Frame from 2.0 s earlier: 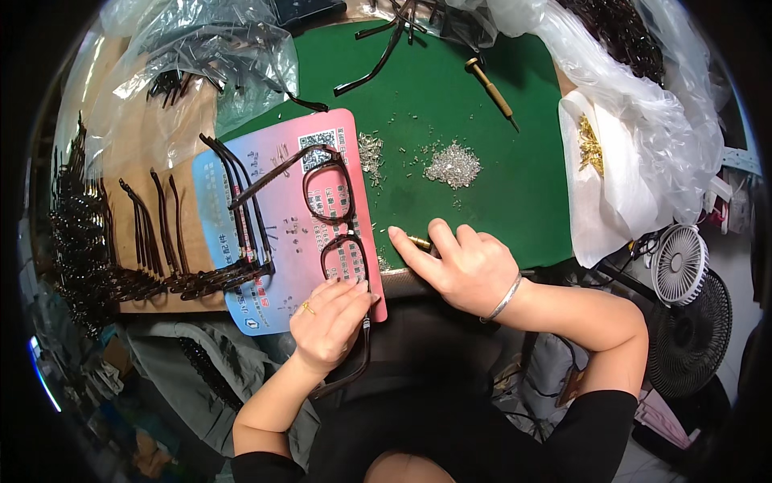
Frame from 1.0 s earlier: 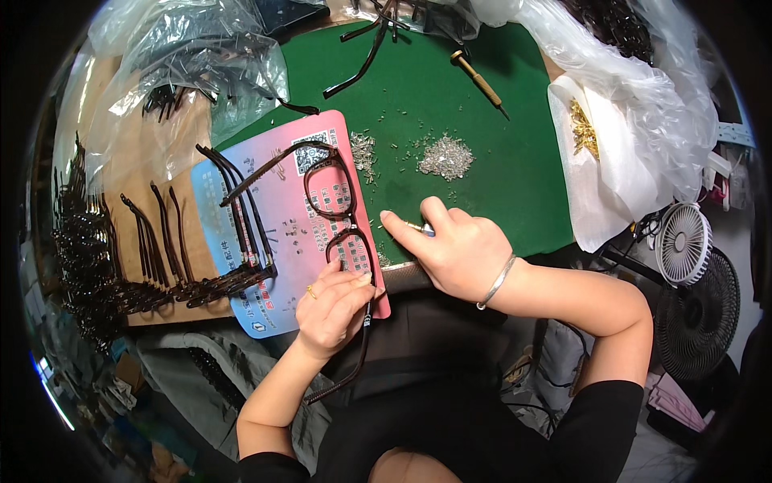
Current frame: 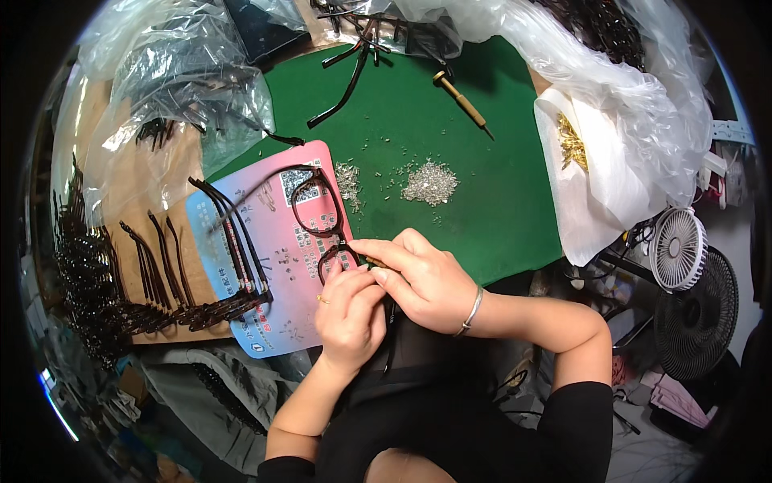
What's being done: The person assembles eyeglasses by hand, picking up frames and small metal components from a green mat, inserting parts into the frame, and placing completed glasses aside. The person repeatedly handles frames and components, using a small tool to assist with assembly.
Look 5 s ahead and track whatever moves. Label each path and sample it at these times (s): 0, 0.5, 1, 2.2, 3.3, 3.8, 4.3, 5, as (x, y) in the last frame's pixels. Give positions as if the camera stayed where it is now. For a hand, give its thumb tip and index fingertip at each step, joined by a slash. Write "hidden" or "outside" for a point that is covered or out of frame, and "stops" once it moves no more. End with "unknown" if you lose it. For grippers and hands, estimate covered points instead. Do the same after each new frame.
electric screwdriver with brass tip: (379, 262) (379, 256) (381, 255) (388, 269) (400, 292) (401, 292) (398, 284) (404, 270)
dark brown eyeglass frame: (332, 239) (334, 236) (332, 237) (331, 238) (325, 239) (325, 239) (327, 238) (304, 233)
dark brown temple arm: (391, 338) hidden hidden hidden (326, 373) (331, 378) (339, 378) (270, 284)
left hand: (375, 289)/(381, 284) (393, 294)/(391, 275) (385, 351)/(389, 344) (370, 312)/(367, 303) (353, 299)/(351, 300) (356, 300)/(352, 301) (359, 301)/(352, 301) (347, 307)/(340, 306)
right hand: (379, 271)/(360, 244) (386, 267)/(363, 239) (384, 267)/(359, 239) (397, 281)/(368, 256) (409, 306)/(370, 292) (408, 305)/(371, 295) (403, 301)/(368, 281) (413, 290)/(394, 257)

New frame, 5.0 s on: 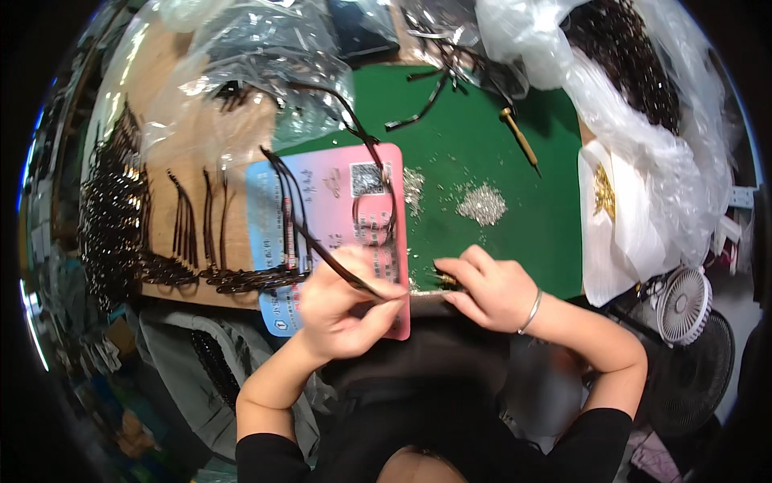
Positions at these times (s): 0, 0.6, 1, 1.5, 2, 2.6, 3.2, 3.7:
electric screwdriver with brass tip: (448, 280) (473, 276) (477, 274) (475, 274) (509, 265) (599, 200) (605, 180) (499, 294)
dark brown eyeglass frame: (376, 223) (293, 257) hidden hidden hidden hidden hidden hidden
dark brown temple arm: hidden hidden hidden hidden (288, 82) (364, 302) (381, 294) (458, 313)
left hand: (398, 299)/(396, 295) (306, 270)/(296, 268) (297, 176)/(299, 161) (324, 81)/(341, 65) (253, 78)/(254, 73) (336, 277)/(352, 258) (376, 279)/(375, 253) (454, 322)/(462, 299)
right hand: (451, 301)/(442, 267) (467, 287)/(462, 262) (469, 288)/(466, 265) (464, 283)/(462, 262) (501, 275)/(497, 259) (592, 209)/(595, 206) (597, 182)/(600, 182) (468, 293)/(473, 283)

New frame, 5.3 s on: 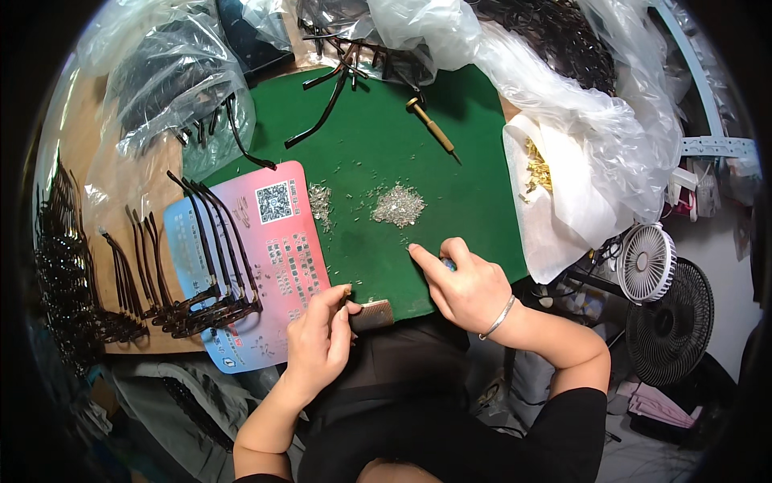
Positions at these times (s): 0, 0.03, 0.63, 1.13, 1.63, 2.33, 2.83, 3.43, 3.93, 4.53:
electric screwdriver with brass tip: (448, 263) (449, 263) (386, 304) (373, 308) (368, 301) (423, 272) (537, 197) (417, 304) (419, 311) (407, 293)
dark brown temple arm: (351, 302) (351, 302) (350, 299) (351, 303) (350, 296) (329, 303) (310, 308) (353, 346) (357, 357) (356, 344)
dark brown temple arm: (326, 115) (326, 115) (326, 115) (326, 115) (326, 115) (348, 93) (327, 303) (373, 339) (390, 349) (375, 326)
left hand: (343, 308)/(344, 288) (343, 308)/(344, 288) (347, 308)/(344, 289) (343, 304)/(342, 285) (343, 302)/(344, 283) (331, 96)/(315, 79) (328, 307)/(333, 282) (371, 343)/(387, 321) (384, 354)/(399, 344) (360, 329)/(373, 300)
right hand: (436, 281)/(417, 249) (437, 280)/(417, 248) (404, 310)/(382, 286) (373, 312)/(354, 298) (367, 309)/(355, 293) (421, 279)/(411, 258) (517, 199)/(524, 195) (393, 325)/(397, 309) (392, 344)/(389, 339) (387, 322)/(388, 272)

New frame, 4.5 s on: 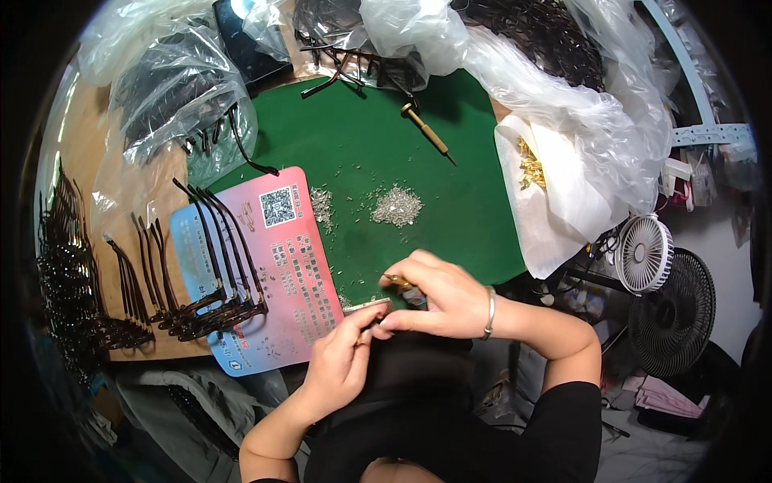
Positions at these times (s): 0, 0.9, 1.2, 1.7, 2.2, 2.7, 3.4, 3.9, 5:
electric screwdriver with brass tip: (408, 291) (453, 248) (451, 249) (364, 306) (372, 305) (384, 321) (395, 293) (503, 34) (383, 337)
dark brown temple arm: (359, 342) hidden hidden hidden hidden hidden hidden (295, 357) (321, 329)
dark brown temple arm: (378, 324) (343, 300) (342, 305) (341, 294) (340, 296) (339, 299) (305, 295) (320, 320) (251, 290)
left hand: (363, 327)/(375, 299) (336, 303)/(339, 278) (335, 305)/(339, 282) (338, 304)/(337, 278) (337, 307)/(336, 278) (336, 307)/(336, 280) (319, 293)/(299, 259) (289, 316)/(295, 258) (299, 273)/(297, 267)
right hand: (389, 320)/(389, 271) (432, 263)/(422, 234) (434, 262)/(420, 235) (375, 320)/(356, 296) (365, 307)/(343, 290) (367, 305)/(347, 305) (393, 306)/(383, 272) (491, 46)/(494, 47) (371, 354)/(366, 342)

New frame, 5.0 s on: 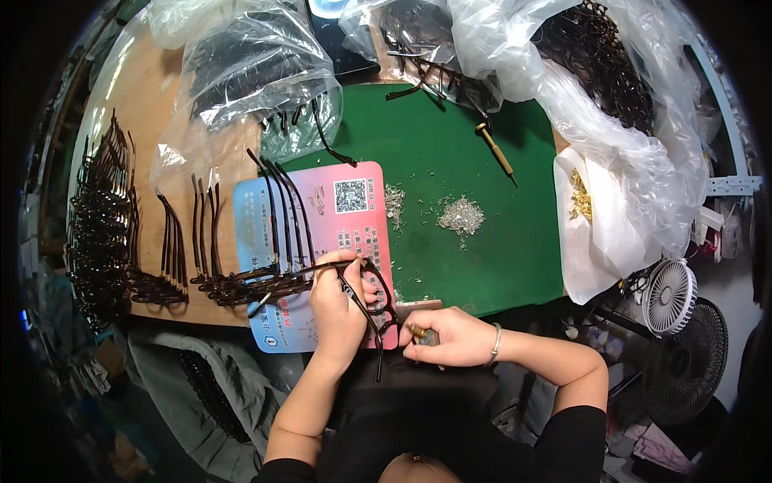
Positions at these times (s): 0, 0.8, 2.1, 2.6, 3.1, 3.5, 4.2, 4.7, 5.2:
electric screwdriver with brass tip: (425, 337) (451, 265) (415, 272) (410, 267) (416, 263) (458, 256) (443, 257) (446, 270) (448, 265)
dark brown temple arm: (368, 320) (381, 317) (375, 331) (376, 330) (380, 298) (325, 362) (360, 352) (337, 364) (348, 364)
dark brown temple arm: (308, 270) (335, 316) (317, 284) (310, 277) (302, 285) (311, 199) (288, 222) (281, 193) (288, 205)
dark brown eyeglass frame: (384, 304) (375, 324) (373, 326) (374, 324) (372, 289) (368, 256) (354, 253) stops
left hand: (357, 263)/(355, 257) (355, 282)/(371, 264) (352, 277)/(369, 261) (360, 266)/(366, 255) (351, 235)/(354, 226) (338, 280)/(344, 248) (376, 317)/(379, 309) (375, 312)/(370, 309) (378, 314)/(371, 312)
right hand: (411, 352)/(408, 340) (443, 280)/(435, 245) (406, 298)/(388, 275) (408, 278)/(387, 261) (416, 280)/(412, 253) (444, 276)/(431, 246) (439, 269)/(417, 240) (436, 289)/(418, 264) (446, 282)/(425, 250)

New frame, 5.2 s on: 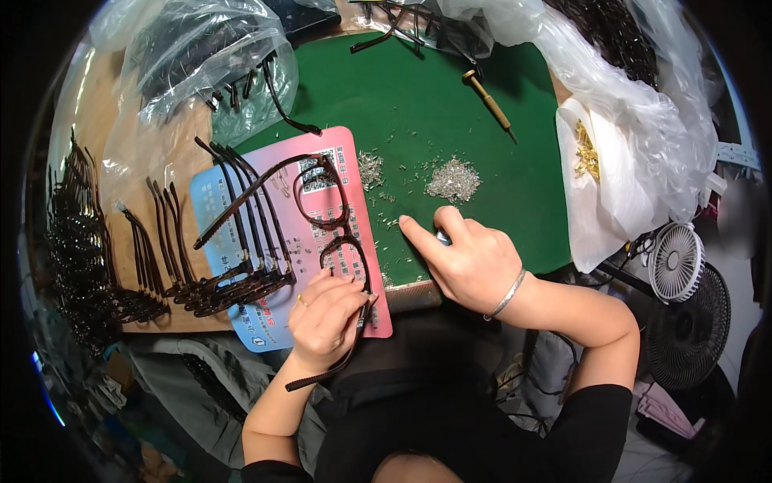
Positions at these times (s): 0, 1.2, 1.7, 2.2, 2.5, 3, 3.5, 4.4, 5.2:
electric screwdriver with brass tip: (442, 238) (411, 288) (402, 285) (422, 258) (428, 251) (435, 245) (443, 246) (579, 151) (556, 229)
dark brown temple arm: (341, 359) (337, 369) (341, 371) (203, 315) (162, 345) hidden hidden hidden hidden
dark brown temple arm: (250, 193) (239, 189) (244, 183) (246, 176) hidden hidden hidden hidden hidden
dark brown eyeglass frame: (338, 232) (335, 235) (334, 234) (316, 322) (214, 412) (237, 319) hidden hidden hidden
stack of assembled eyeglasses: (235, 290) (235, 290) (235, 290) (235, 290) (235, 290) (219, 323) (145, 298) (130, 315) (130, 315)
dark brown temple arm: (279, 109) (279, 109) (279, 109) (279, 109) (279, 109) (279, 109) (279, 109) (313, 239) (430, 293)
left hand: (368, 298)/(360, 299) (357, 301)/(357, 300) (361, 299)/(357, 300) (342, 379)/(319, 382) (200, 401)/(195, 389) (251, 328)/(231, 298) (133, 303)/(127, 272) (312, 248)/(315, 211) (422, 300)/(428, 275)
right hand: (440, 257)/(413, 224) (415, 310)/(381, 295) (405, 301)/(374, 280) (431, 276)/(415, 245) (435, 269)/(421, 238) (439, 262)/(427, 234) (442, 262)/(431, 236) (577, 163)/(576, 156) (532, 223)/(538, 219)

